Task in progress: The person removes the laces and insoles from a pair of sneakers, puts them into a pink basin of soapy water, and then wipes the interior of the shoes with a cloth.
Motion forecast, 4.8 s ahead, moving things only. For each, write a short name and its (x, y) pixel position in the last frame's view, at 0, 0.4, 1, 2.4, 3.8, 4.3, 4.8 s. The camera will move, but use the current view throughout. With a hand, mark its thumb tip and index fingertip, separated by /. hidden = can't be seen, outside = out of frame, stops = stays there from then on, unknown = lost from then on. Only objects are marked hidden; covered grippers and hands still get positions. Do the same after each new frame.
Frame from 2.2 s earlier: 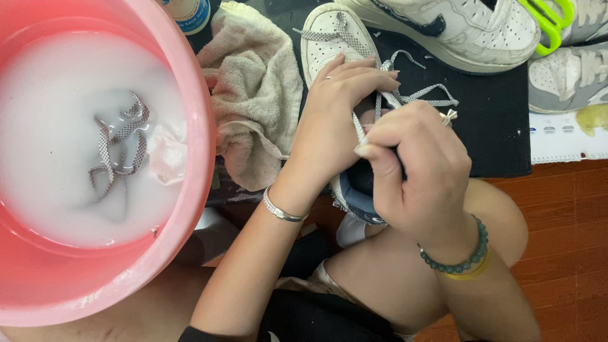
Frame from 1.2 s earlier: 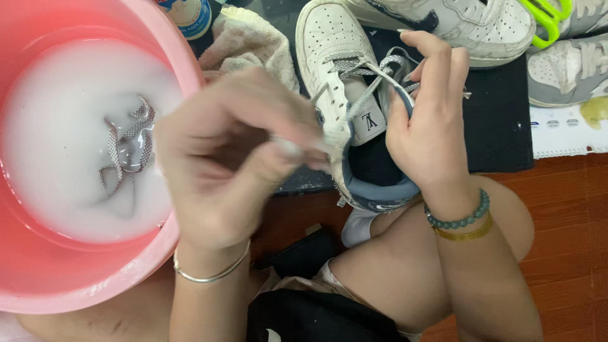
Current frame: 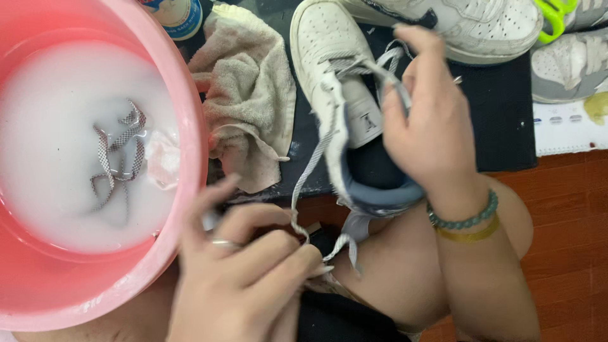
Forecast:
white sneaker with blue lining: (351, 109) (345, 107) (346, 102) (341, 104) stops
gray-white checkered shoelace: (328, 133) (354, 63) (338, 57) (379, 50) (355, 59) (401, 50) (389, 71)
left hand: (310, 279)/(318, 250) (336, 174)/(308, 101) (323, 115)/(314, 65) (314, 126)/(311, 61) (322, 123)/(313, 60) (321, 126)/(313, 63) (317, 124)/(313, 68)
right hand: (389, 84)/(404, 35) (340, 94)/(338, 79) (336, 101)/(335, 78) outside/(415, 4) (333, 78)/(339, 68) outside (442, 27)/(479, 20)

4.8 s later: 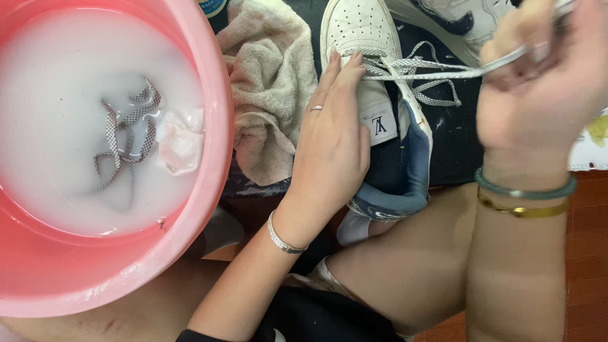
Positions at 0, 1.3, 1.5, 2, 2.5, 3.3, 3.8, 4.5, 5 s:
gray-white checkered shoelace: (426, 74) (409, 72) (416, 61) (423, 55) (418, 59) (437, 69) (390, 56) (442, 70) (366, 57)
left hand: (351, 123)/(358, 65) (350, 122)/(353, 60) (359, 119)/(363, 59) (382, 80)/(380, 53) (386, 59)/(374, 63) (393, 78)/(397, 66) (318, 11)/(312, 7) (406, 69)/(405, 66) (329, 119)/(330, 104)
right hand: (488, 33)/(527, 29) (386, 86)/(406, 78) (415, 69)/(447, 65) (410, 85)/(433, 14) (409, 109)/(418, 31) (416, 102)/(422, 45) (428, 93)/(432, 40) (419, 92)/(430, 39) (419, 93)/(424, 44)

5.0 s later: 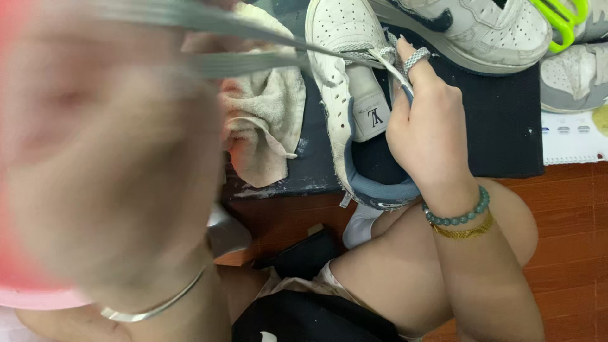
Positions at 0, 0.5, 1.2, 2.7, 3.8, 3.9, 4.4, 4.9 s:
white sneaker with blue lining: (363, 103) (361, 104) (359, 101) (355, 97) (353, 93) (353, 95) (356, 94) (358, 98)
gray-white checkered shoelace: (337, 54) (357, 65) (362, 52) (340, 56) (339, 46) (342, 40) (346, 39) (346, 47)
left hand: (287, 114)/(290, 100) (271, 96)/(265, 49) (290, 46)/(290, 38) (330, 123)/(311, 65) (336, 127)/(317, 54) (332, 127)/(313, 52) (335, 129)/(317, 52) (342, 123)/(329, 49)
right hand: (402, 88)/(404, 39) (401, 84)/(399, 36) (392, 79)/(412, 32) (368, 53)/(375, 49) (355, 36)/(359, 37) (374, 18)/(360, 22) outside (371, 29)/(378, 48)

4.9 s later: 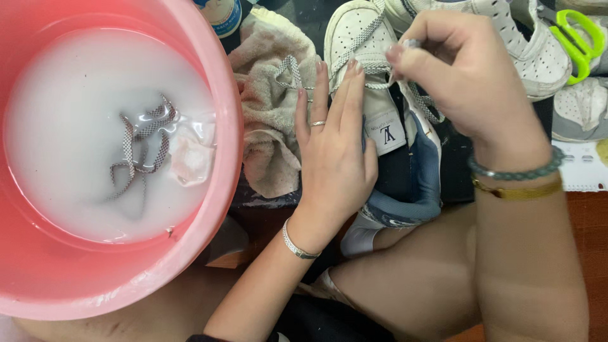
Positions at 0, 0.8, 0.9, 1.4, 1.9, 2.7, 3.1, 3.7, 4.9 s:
gray-white checkered shoelace: (371, 66) (350, 58) (367, 63) (412, 62) (384, 80) (421, 65) (412, 64) (355, 63) (394, 48)
left hand: (361, 139)/(355, 68) (362, 138)/(353, 68) (363, 138)/(348, 67) (360, 136)/(363, 68) (361, 138)/(357, 69) (358, 133)/(352, 65) (359, 134)/(353, 68) (358, 132)/(339, 70) (370, 64)/(371, 59)
right hand: (398, 52)/(402, 69) (370, 66)/(378, 71) (365, 70)/(376, 65) (518, 26)/(500, 29) (371, 93)/(387, 68) (452, 46)/(456, 41) (401, 61)/(400, 51) (370, 93)/(369, 89) (419, 107)/(419, 7)

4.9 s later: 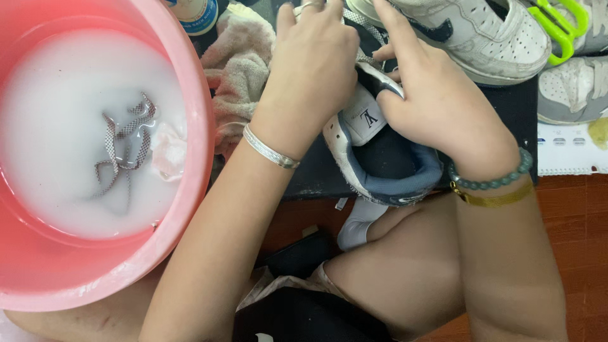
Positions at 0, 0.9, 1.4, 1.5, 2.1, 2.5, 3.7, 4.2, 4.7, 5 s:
gray-white checkered shoelace: (363, 38) (346, 45) (360, 59) (373, 52) (355, 62) (329, 63) (290, 78) (373, 38) (347, 73) (360, 53)
left hand: (341, 55)/(341, 50) (337, 39)/(335, 58) (367, 68)/(352, 69) (371, 55)/(360, 59) (371, 73)/(345, 78) (278, 25)/(292, 85) (363, 61)/(369, 44) (365, 85)/(368, 82) (347, 122)/(329, 125) (365, 84)/(347, 71)
right hand: (389, 95)/outside (379, 71)/outside (380, 85)/(385, 1) (381, 79)/outside (382, 77)/outside (389, 69)/outside (388, 75)/outside (382, 70)/outside (386, 79)/outside (384, 84)/outside

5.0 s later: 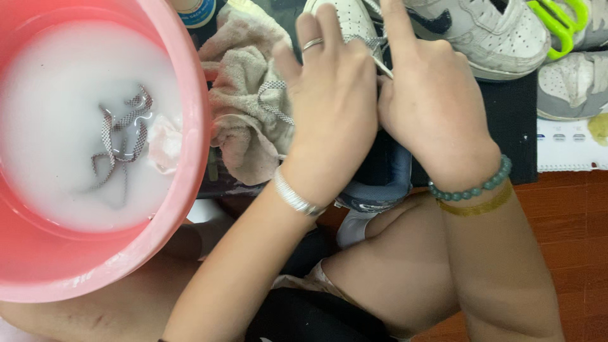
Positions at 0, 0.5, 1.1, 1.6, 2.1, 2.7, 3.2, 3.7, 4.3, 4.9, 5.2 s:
white sneaker with blue lining: (359, 103) (360, 101) (353, 106) (350, 99) (349, 98) (353, 114) (352, 115) (364, 119) (353, 127) (358, 132) (366, 151)
gray-white checkered shoelace: (361, 46) (317, 70) (324, 63) (354, 52) (344, 100) (345, 125) (345, 124) (367, 90) hidden outside outside
left hand: (366, 78)/(348, 64) (367, 71)/(358, 62) (303, 126)/(291, 49) (334, 75)/(327, 50) (340, 201)/(333, 192) (323, 64)/outside (337, 40)/outside (387, 40)/(384, 17) (385, 34)/(370, 56) outside outside
right hand: (385, 78)/outside (386, 78)/outside (343, 56)/(338, 36) (393, 43)/(385, 35) (375, 58)/(349, 32) (338, 55)/(331, 42) (337, 38)/(333, 29) outside unknown

